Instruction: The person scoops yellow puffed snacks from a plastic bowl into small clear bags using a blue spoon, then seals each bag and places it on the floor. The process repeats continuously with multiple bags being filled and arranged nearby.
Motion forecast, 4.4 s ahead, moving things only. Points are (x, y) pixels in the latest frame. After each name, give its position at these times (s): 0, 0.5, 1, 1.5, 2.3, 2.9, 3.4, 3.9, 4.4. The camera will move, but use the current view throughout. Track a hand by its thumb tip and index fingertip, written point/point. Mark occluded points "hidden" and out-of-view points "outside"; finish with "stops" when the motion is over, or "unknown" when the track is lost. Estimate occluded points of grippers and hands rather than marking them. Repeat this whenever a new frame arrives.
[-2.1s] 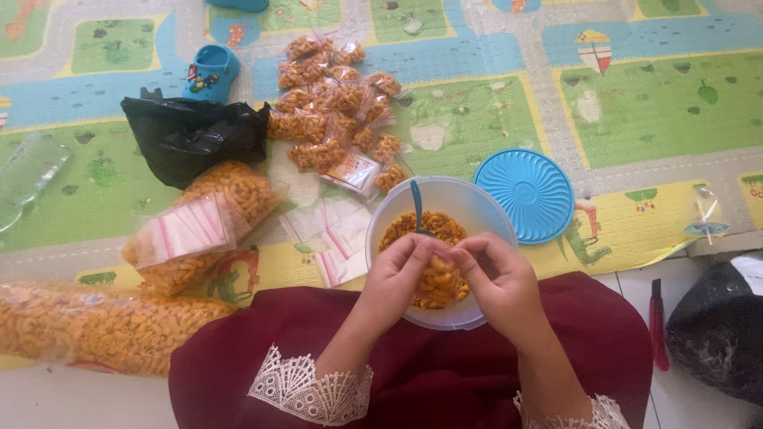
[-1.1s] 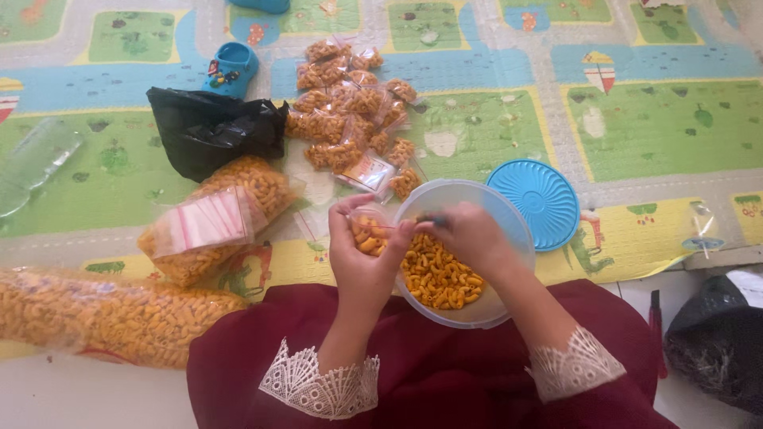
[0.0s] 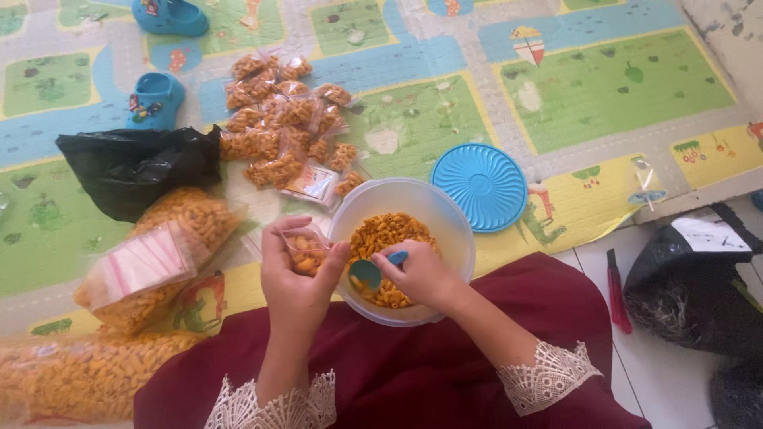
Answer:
blue plastic spoon: (384, 265) (414, 237) (412, 283) (415, 270) (403, 245) stops
small clear zip bag: (305, 251) (331, 252) (365, 257) (363, 271) (395, 268) (399, 272) (403, 275) stops
left hand: (344, 246)/(306, 222) (369, 253)/(327, 224) (400, 261)/(357, 233) (396, 264)/(353, 235) (396, 260)/(399, 253) (390, 263)/(396, 255) (404, 267)/(398, 260) (398, 264)/(394, 262) (396, 265)/(395, 264)
right hand: (375, 262)/(378, 262) (423, 236)/(415, 232) (424, 309)/(423, 290) (409, 264)/(418, 243) (418, 256)/(419, 234) (422, 259)/(427, 254) (422, 262)/(427, 257) (422, 266)/(425, 260) (419, 272)/(421, 263)

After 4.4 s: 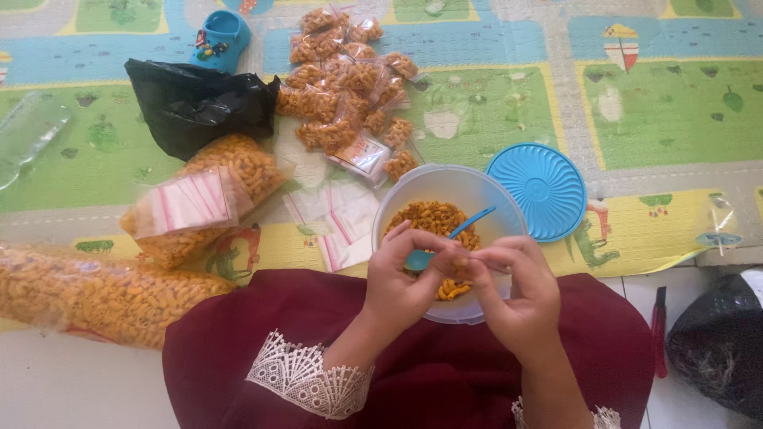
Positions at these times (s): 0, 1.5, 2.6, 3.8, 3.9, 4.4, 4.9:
small clear zip bag: (460, 267) (319, 70) stops
small clear zip bag: hidden (322, 200) (315, 174) (446, 239) (442, 240) (432, 237) (446, 248)
left hand: (451, 253)/(449, 252) (328, 188)/(320, 188) (321, 168)/(310, 166) (437, 260)/(430, 261) (430, 251)/(423, 252) (457, 269)/(445, 268) (422, 249)/(430, 244)
right hand: (472, 266)/(476, 257) (480, 238)/(485, 235) (478, 238)/(483, 237) (443, 270)/(455, 274) (440, 267)/(456, 273) (458, 265)/(454, 240) (479, 261)/(459, 259)

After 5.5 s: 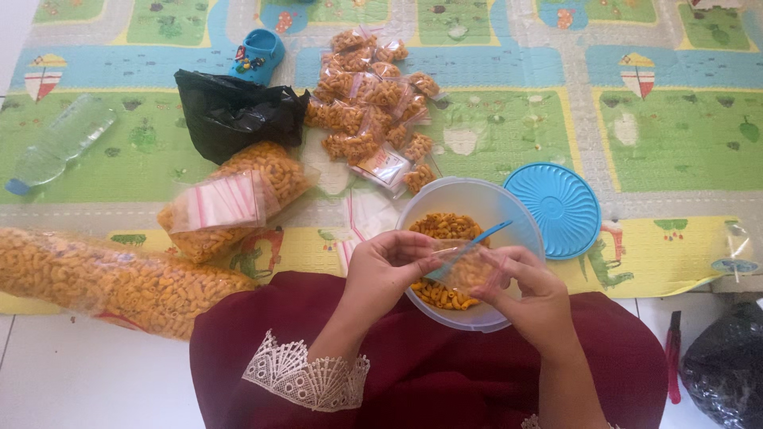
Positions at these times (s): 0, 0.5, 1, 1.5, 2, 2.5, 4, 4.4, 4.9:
blue plastic spoon: (469, 247) (469, 247) (469, 247) (469, 247) (469, 259) (456, 240) (528, 272) (569, 283) (508, 286)
small clear zip bag: (465, 268) (448, 265) (472, 273) (461, 275) (414, 254) (388, 234) (443, 244) (463, 248) (465, 249)
left hand: (433, 260)/(429, 244) (423, 238)/(431, 240) (461, 286)/(472, 246) (467, 290)/(460, 249) (434, 271)/(417, 224) (355, 224)/(387, 197) (464, 271)/(436, 217) (484, 260)/(462, 219) (489, 259)/(460, 223)
right hand: (475, 295)/(484, 251) (465, 294)/(471, 252) (462, 286)/(470, 258) (465, 285)/(463, 268) (494, 256)/(489, 249) (462, 227)/(458, 224) (561, 273)/(546, 264) (591, 308)/(578, 296) (496, 327)/(498, 309)

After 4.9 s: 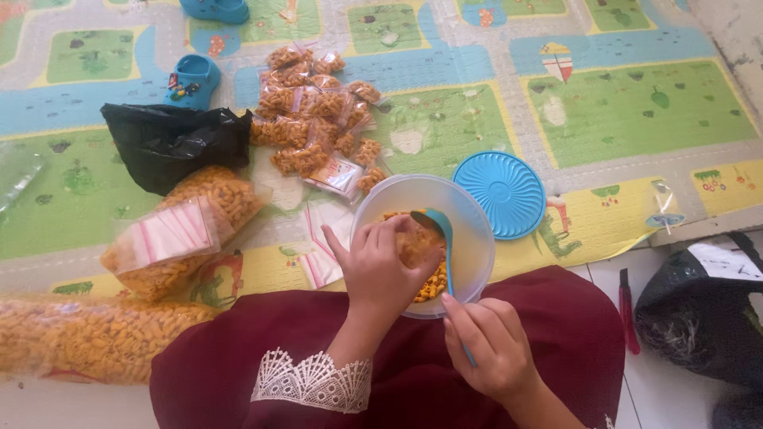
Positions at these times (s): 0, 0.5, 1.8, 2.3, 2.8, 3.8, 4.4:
blue plastic spoon: (449, 272) (433, 235) (500, 258) (462, 260) (455, 262) (429, 273) (469, 257)
small clear zip bag: (414, 245) (387, 243) (414, 246) (420, 239) (408, 255) (363, 247) (371, 247)
left hand: (437, 252)/(405, 222) (409, 244)/(385, 212) (446, 253)/(418, 232) (448, 243)/(421, 222) (442, 254)/(415, 233) (402, 242)/(375, 228) (408, 248)/(379, 232)
right hand: (450, 314)/(448, 296) (436, 260)/(430, 239) (528, 287)/(522, 269) (472, 326)/(472, 312) (457, 276)/(452, 257) (429, 285)/(424, 273) (504, 270)/(494, 259)

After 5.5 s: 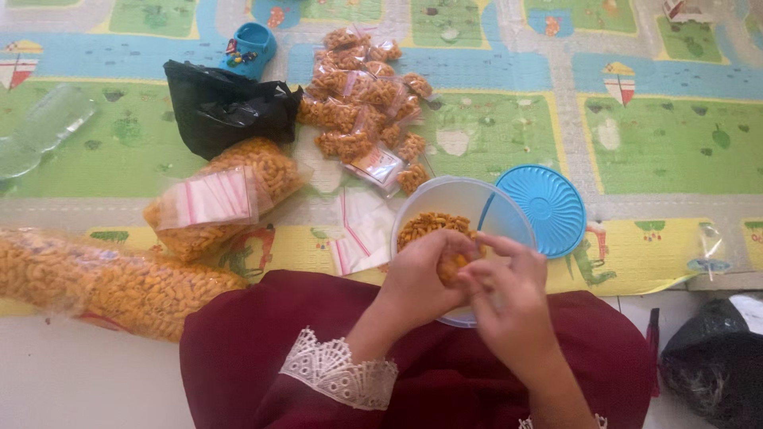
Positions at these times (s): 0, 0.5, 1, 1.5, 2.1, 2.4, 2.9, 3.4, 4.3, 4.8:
small clear zip bag: (455, 265) (475, 258) (466, 268) (467, 269) (463, 264) (463, 263) (467, 274) (470, 281) (468, 282) (465, 273)
left hand: (484, 286)/(468, 245) (469, 291)/(471, 239) (464, 250)/(469, 239) (465, 257)/(467, 253) (446, 251)/(448, 245) (446, 254)/(445, 246) (458, 258)/(453, 253) (469, 268)/(463, 265) (481, 282)/(465, 235) (449, 260)/(430, 227)
right hand: (463, 277)/(469, 266) (502, 263)/(502, 255) (493, 255)/(488, 254) (477, 255)/(476, 244) (494, 260)/(498, 254) (492, 265)/(499, 256) (486, 274)/(494, 262) (482, 276)/(488, 267) (485, 277)/(490, 273) (493, 272)/(499, 267)

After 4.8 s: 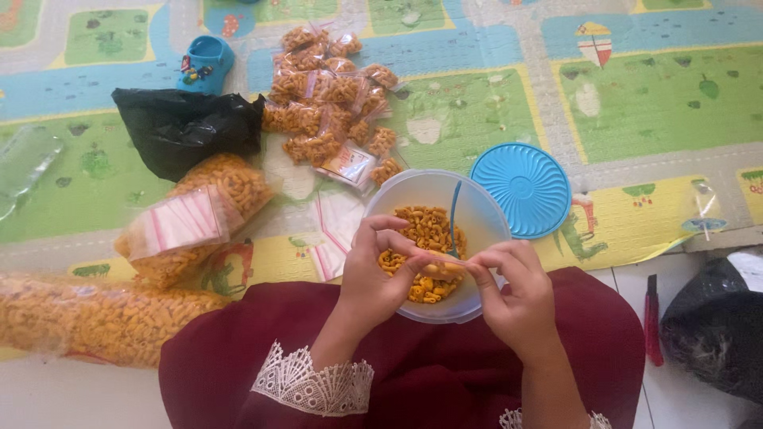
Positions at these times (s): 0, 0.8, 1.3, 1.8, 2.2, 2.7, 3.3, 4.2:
small clear zip bag: hidden hidden (347, 230) (333, 227) (362, 238) (466, 245) (451, 198) (445, 199)
left hand: (424, 257)/(401, 224) (314, 79)/(302, 41) (353, 230)/(334, 241) (318, 216)/(315, 216) (372, 243)/(368, 241) (479, 248)/(454, 243) (451, 196)/(447, 191) (460, 215)/(441, 209)
right hand: (471, 264)/(476, 259) (469, 266)/(463, 254) (461, 261)/(458, 251) (460, 262)/(457, 252) (465, 265)/(465, 254) (470, 265)/(475, 244) (454, 204)/(452, 204) (454, 215)/(449, 190)

